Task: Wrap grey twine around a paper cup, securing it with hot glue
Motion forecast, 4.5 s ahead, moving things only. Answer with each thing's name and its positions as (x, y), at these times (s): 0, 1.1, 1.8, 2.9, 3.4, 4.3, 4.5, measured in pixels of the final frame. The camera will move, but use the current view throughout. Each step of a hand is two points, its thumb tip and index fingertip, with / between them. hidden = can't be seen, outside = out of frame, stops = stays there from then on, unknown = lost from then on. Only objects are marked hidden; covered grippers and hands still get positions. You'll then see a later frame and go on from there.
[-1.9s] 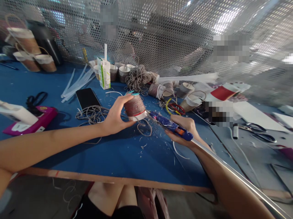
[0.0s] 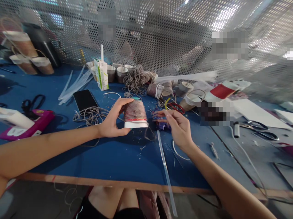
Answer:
twine-wrapped paper cup: (136, 114) (135, 115) (137, 117) (143, 122) (135, 112) stops
left hand: (132, 129)/(134, 100) (132, 128)/(136, 102) (133, 132)/(135, 103) (137, 136)/(141, 104) (132, 120)/(137, 100) stops
right hand: (164, 110)/(164, 118) (175, 114)/(170, 131) (176, 113)/(172, 126) (147, 133)/(160, 120) (157, 129)/(164, 113) (153, 138)/(156, 133) (155, 136)/(160, 134)

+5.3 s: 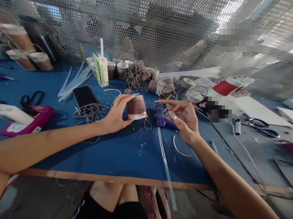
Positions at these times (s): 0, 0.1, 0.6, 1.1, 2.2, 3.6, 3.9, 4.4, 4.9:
twine-wrapped paper cup: (137, 107) (136, 105) (135, 98) (133, 103) (134, 105) (133, 102) (134, 102) (135, 102) (137, 100)
blue hot glue gun: (163, 119) (163, 119) (162, 119) (180, 109) (160, 126) (169, 123) (171, 121) (171, 119) (162, 117)
left hand: (133, 116)/(136, 96) (132, 114)/(135, 93) (133, 115)/(120, 87) (132, 111)/(133, 92) (137, 116)/(134, 94) (136, 114)/(129, 92) (136, 114)/(129, 93) (135, 115)/(126, 93) (134, 119)/(124, 89)
right hand: (169, 116)/(170, 111) (161, 117)/(169, 103) (164, 126)/(165, 118) (163, 116)/(169, 116) (156, 128)/(163, 130) (163, 124)/(174, 128) (163, 124)/(174, 128) (164, 121)/(173, 125) (168, 129)/(169, 112)

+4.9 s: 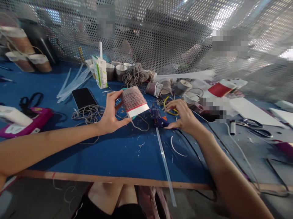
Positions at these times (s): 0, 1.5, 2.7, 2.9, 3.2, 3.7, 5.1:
twine-wrapped paper cup: (135, 102) (132, 113) (135, 111) (136, 110) (136, 110) (137, 110) (137, 114)
left hand: (133, 120)/(123, 91) (131, 125)/(135, 99) (131, 124)/(132, 96) (132, 124)/(132, 95) (132, 125)/(132, 97) (131, 125)/(130, 98) (134, 128)/(136, 98)
right hand: (165, 129)/(166, 113) (162, 131)/(160, 141) (170, 106)/(171, 121) (182, 107)/(178, 121) (175, 114)/(170, 131) (179, 106)/(175, 125) (149, 132)/(159, 115)

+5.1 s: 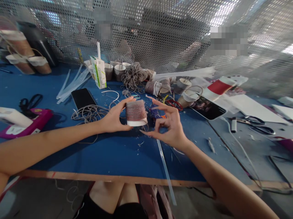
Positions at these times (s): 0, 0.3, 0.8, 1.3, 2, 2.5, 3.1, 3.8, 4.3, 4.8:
twine-wrapped paper cup: (136, 113) (135, 112) (135, 111) (132, 109) (133, 109) (132, 107) (132, 108) (132, 107) (132, 106) (130, 105)
blue hot glue gun: (156, 117) (156, 117) (156, 117) (159, 118) (170, 108) (169, 114) (167, 116) (169, 115) (171, 113) (171, 113)
left hand: (133, 127)/(135, 97) (134, 124)/(134, 97) (133, 124)/(135, 97) (131, 119)/(135, 98) (134, 123)/(133, 98) (134, 119)/(130, 96) (133, 119)/(131, 97) (131, 118)/(130, 98) (127, 118)/(128, 97) (127, 117)/(126, 96)
right hand: (148, 131)/(158, 114) (151, 137)/(158, 136) (164, 114)/(166, 125) (162, 127)/(160, 114) (165, 114)/(166, 112) (155, 123)/(161, 127) (154, 124)/(162, 127) (161, 124)/(164, 127) (161, 124)/(166, 126) (162, 123)/(167, 125)

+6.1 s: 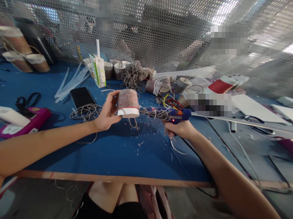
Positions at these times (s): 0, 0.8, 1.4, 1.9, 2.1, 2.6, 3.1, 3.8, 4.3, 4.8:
twine-wrapped paper cup: (128, 103) (133, 101) (131, 108) (131, 107) (131, 106) (133, 107) (134, 107) (140, 114) (138, 112) (136, 109)
blue hot glue gun: (169, 114) (158, 114) stops
left hand: (124, 118)/(122, 93) (131, 119)/(124, 93) (124, 119)/(127, 96) (129, 118)/(127, 95) (129, 119)/(128, 95) (130, 121)/(129, 95) (130, 122)/(128, 94) (132, 131)/(137, 102) (134, 125)/(135, 97) (132, 120)/(133, 96)
right hand: (161, 124)/(167, 128) (161, 121)/(153, 127) (187, 99)/(176, 118) (168, 111)/(163, 119) (164, 121)/(162, 129) (170, 110)/(164, 124) (169, 103)/(169, 118) (146, 130)/(157, 104) (147, 133)/(161, 111) (166, 118)/(162, 127)

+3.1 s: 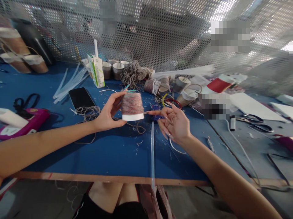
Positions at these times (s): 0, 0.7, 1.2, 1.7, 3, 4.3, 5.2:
twine-wrapped paper cup: (132, 106) (139, 114) (136, 112) (135, 108) (134, 103) (124, 94) (121, 93)
loose grey twine: (88, 114) (88, 114) (88, 114) (88, 114) (89, 114) (112, 118) (91, 115)
left hand: (128, 122)/(126, 94) (131, 131)/(135, 102) (133, 124)/(133, 96) (130, 120)/(131, 96) (131, 118)/(125, 90) (122, 101)/(115, 88) (124, 110)/(111, 85)
right hand: (168, 102)/(168, 117) (144, 130)/(156, 104) (145, 132)/(159, 110) (164, 117)/(161, 126) (149, 119)/(154, 113) (162, 107)/(156, 116) (162, 120)/(162, 114)

